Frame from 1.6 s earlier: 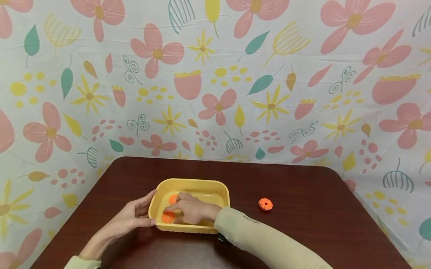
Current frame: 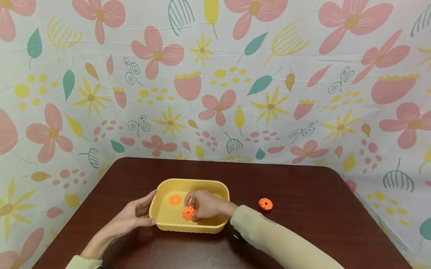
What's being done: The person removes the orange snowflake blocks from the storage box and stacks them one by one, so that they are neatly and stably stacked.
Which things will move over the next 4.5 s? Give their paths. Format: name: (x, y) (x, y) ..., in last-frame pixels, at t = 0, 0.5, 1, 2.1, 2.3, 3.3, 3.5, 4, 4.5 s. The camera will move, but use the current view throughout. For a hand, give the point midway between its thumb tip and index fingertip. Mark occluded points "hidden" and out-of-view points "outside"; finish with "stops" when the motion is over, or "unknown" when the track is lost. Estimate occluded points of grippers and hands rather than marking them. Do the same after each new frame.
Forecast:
orange snowflake block: (189, 213) (190, 213) (191, 213) (220, 201) (225, 200) (267, 201) stops
right hand: (197, 215) (198, 215) (199, 214) (227, 202) (233, 201) (275, 201) stops

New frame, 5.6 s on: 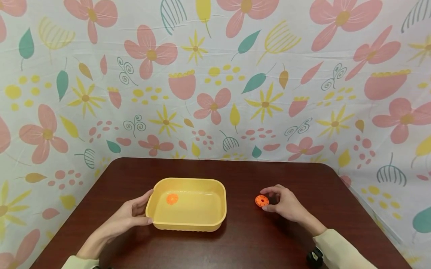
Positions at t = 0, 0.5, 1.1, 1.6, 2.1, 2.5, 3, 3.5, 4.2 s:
orange snowflake block: (172, 199) (172, 199) (172, 199) (172, 199) (172, 199) (172, 199) (172, 199) (171, 199) (186, 206)
right hand: (268, 201) (256, 199) (228, 194) (199, 197) (190, 197) (190, 194) (184, 199) (180, 203) (195, 210)

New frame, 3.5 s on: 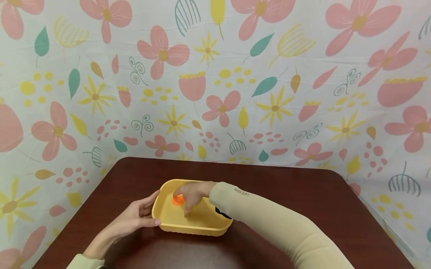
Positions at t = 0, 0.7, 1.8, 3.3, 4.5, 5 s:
orange snowflake block: (178, 200) (192, 209) (195, 211) (195, 208) (208, 206) (223, 205)
right hand: (186, 205) (201, 213) (203, 211) (204, 208) (216, 207) (232, 205)

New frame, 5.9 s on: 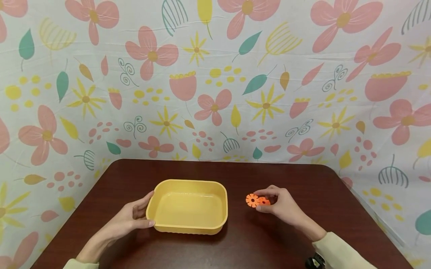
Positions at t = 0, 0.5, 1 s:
orange snowflake block: (253, 200) (264, 201) (265, 201)
right hand: (261, 201) (273, 201) (274, 202)

